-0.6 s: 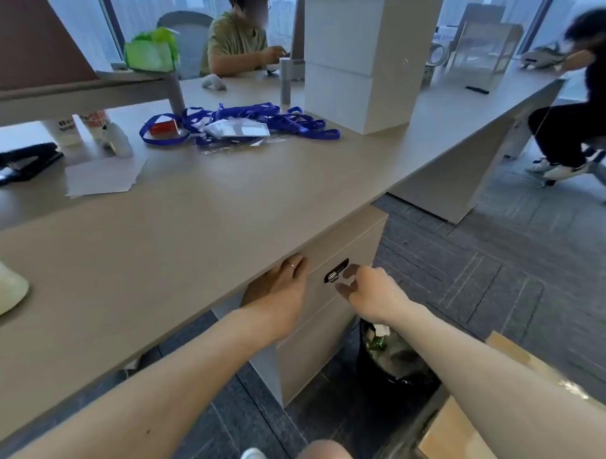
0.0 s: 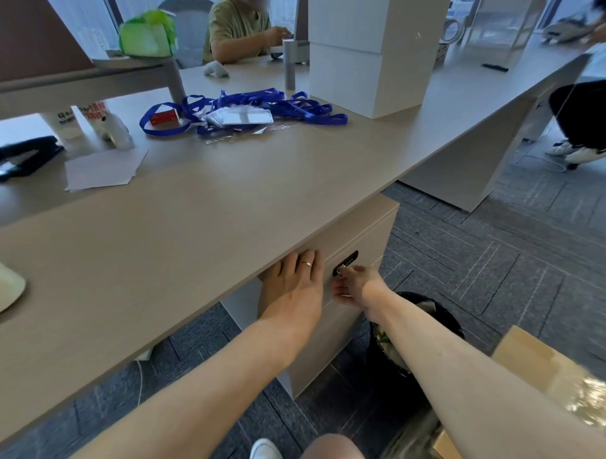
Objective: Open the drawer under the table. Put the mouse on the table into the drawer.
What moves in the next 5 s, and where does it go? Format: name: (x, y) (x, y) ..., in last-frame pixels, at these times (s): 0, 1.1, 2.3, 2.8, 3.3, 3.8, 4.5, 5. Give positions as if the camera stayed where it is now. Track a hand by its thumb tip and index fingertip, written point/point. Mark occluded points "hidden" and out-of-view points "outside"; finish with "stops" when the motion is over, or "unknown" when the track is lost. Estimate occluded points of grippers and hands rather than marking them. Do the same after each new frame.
light wooden drawer with black lock: (343, 270) (399, 325) (385, 330) stops
cream computer mouse: (9, 287) (9, 287) (9, 287) (9, 287) (9, 287) outside (382, 233) (379, 290)
left hand: (304, 285)/(319, 240) (302, 317)/(319, 256) (95, 265)/(98, 193) outside outside outside (252, 274)/(251, 236) (319, 312)/(314, 258)
right hand: (340, 269)/(340, 275) (451, 355)/(438, 364) (283, 243)/(306, 188) outside/(13, 256) outside outside (374, 251)/(389, 200) (375, 307)/(387, 262)

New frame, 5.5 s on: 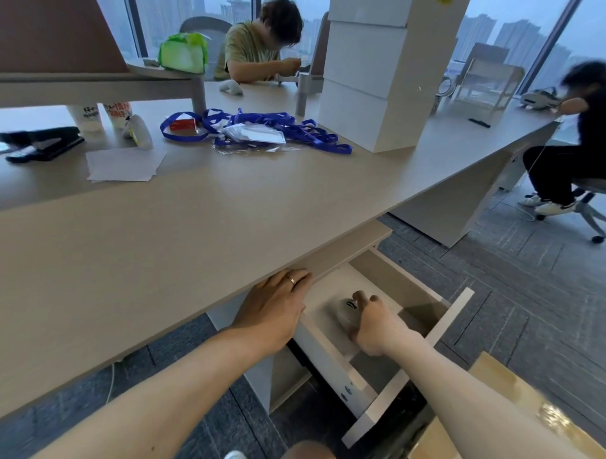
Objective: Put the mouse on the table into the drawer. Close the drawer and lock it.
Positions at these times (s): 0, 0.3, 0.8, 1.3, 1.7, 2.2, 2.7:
light wooden drawer with black lock: (377, 341) (377, 341) (377, 341) (384, 336) (371, 326) (348, 301) (332, 289)
cream computer mouse: (348, 316) (357, 324) (368, 333) (368, 333) (368, 333) (368, 333) hidden
left hand: (304, 300)/(312, 271) (301, 302)/(312, 271) (293, 306)/(312, 271) (313, 301)/(313, 272) (314, 297)/(315, 276) (305, 291)/(314, 275) (287, 309)/(314, 275)
right hand: (356, 335)/(356, 299) (369, 341)/(362, 308) (367, 298)/(383, 266) (428, 330)/(435, 328) (408, 317)/(410, 314) (367, 283)/(370, 277) (340, 281)/(345, 265)

